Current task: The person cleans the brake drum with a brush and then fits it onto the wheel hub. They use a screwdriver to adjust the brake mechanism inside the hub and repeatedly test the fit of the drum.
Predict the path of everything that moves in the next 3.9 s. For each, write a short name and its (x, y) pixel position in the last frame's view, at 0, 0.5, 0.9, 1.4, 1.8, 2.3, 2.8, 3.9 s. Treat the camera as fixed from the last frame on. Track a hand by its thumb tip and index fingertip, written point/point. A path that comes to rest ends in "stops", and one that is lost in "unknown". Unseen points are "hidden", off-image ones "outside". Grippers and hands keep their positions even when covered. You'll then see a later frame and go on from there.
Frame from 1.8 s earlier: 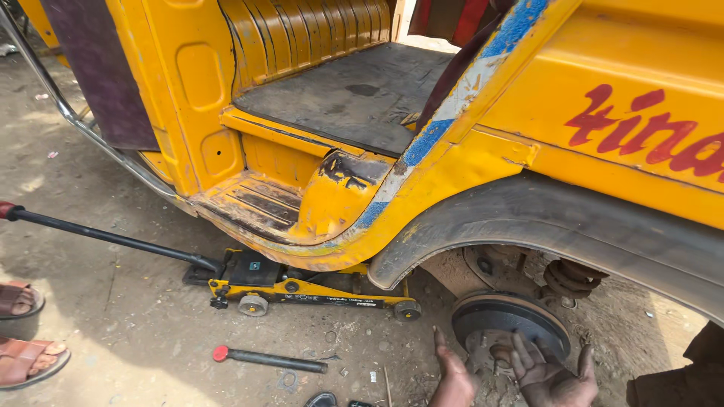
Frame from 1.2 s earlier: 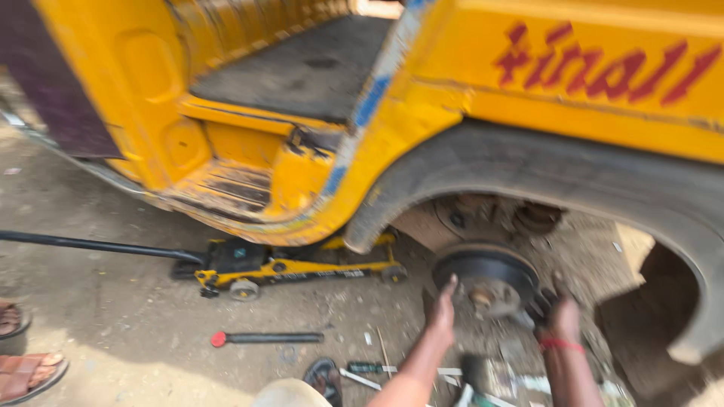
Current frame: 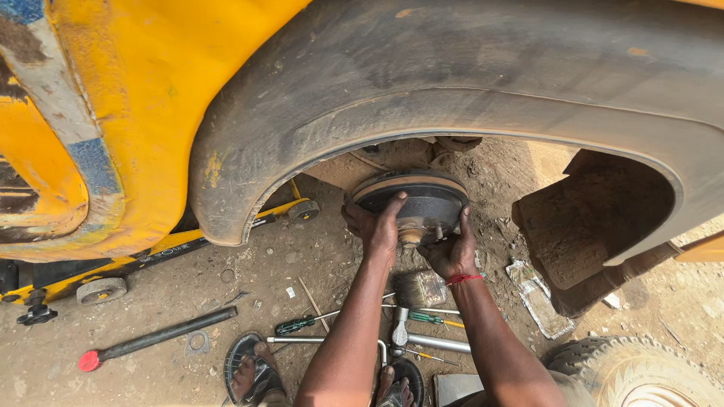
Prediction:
black brake drum: (411, 210) (414, 217) (417, 210) (415, 205) (422, 218) (397, 205) (417, 204) (417, 202)
left hand: (403, 196)/(345, 197) (387, 202)/(339, 186) (440, 197)/(394, 157) (446, 181)/(411, 150) (425, 203)/(365, 176) (341, 271)/(328, 281) (397, 180)/(333, 165) (418, 215)/(369, 178)
right hand: (470, 207)/(432, 212) (481, 236)/(461, 250) (462, 259)/(446, 254) (444, 246)/(400, 249) (467, 231)/(441, 222) (407, 260)/(401, 259) (466, 215)/(423, 209) (449, 238)/(420, 234)

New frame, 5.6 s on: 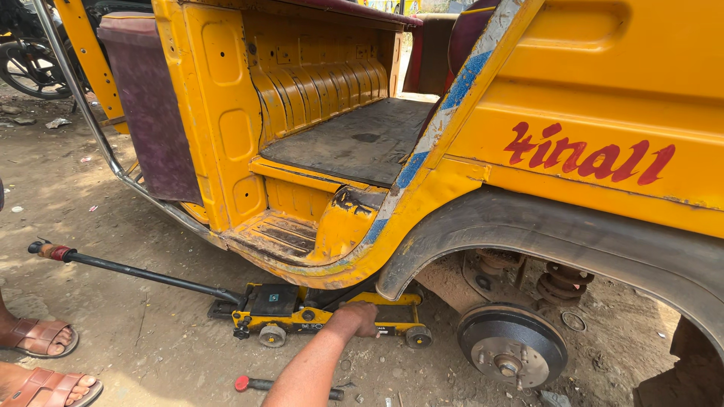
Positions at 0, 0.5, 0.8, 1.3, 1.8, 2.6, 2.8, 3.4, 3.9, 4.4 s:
black brake drum: (511, 346) (511, 346) (511, 346) (511, 346) (511, 346) (511, 346) (529, 320) (542, 318) (531, 314) (534, 321)
chrome ratchet wrench with black grip: outside outside outside outside outside outside outside outside outside (501, 391)
left hand: (376, 337)/(369, 318) (379, 325)/(374, 306) (377, 324)/(367, 304) (428, 335)/(420, 304) (420, 326)/(415, 327) (453, 314)/(451, 319) (480, 316)/(471, 311) (513, 331)/(485, 291) (504, 331)/(487, 294) (513, 339)/(490, 296)

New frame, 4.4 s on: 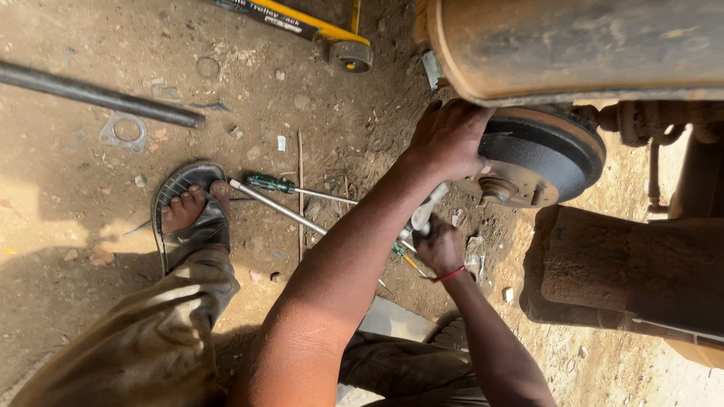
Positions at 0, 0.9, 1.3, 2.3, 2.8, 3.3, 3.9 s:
black brake drum: (532, 155) (536, 143) (536, 143) (536, 143) (532, 139) stops
chrome ratchet wrench with black grip: (432, 226) (417, 275) (436, 281) stops
small metal washer: hidden hidden hidden (483, 192) (499, 179) stops
left hand: (484, 166)/(496, 86) (383, 159)/(365, 131) (380, 190)/(365, 171) (478, 195)/(477, 191) (474, 174)/(491, 102) (477, 166)/(499, 95) (471, 161)/(501, 109)
right hand: (424, 220)/(428, 208) (391, 241)/(391, 240) (376, 219)/(381, 221) (483, 209)/(485, 207) (504, 190)/(507, 188) (506, 182)/(510, 178) (504, 178)/(540, 183)

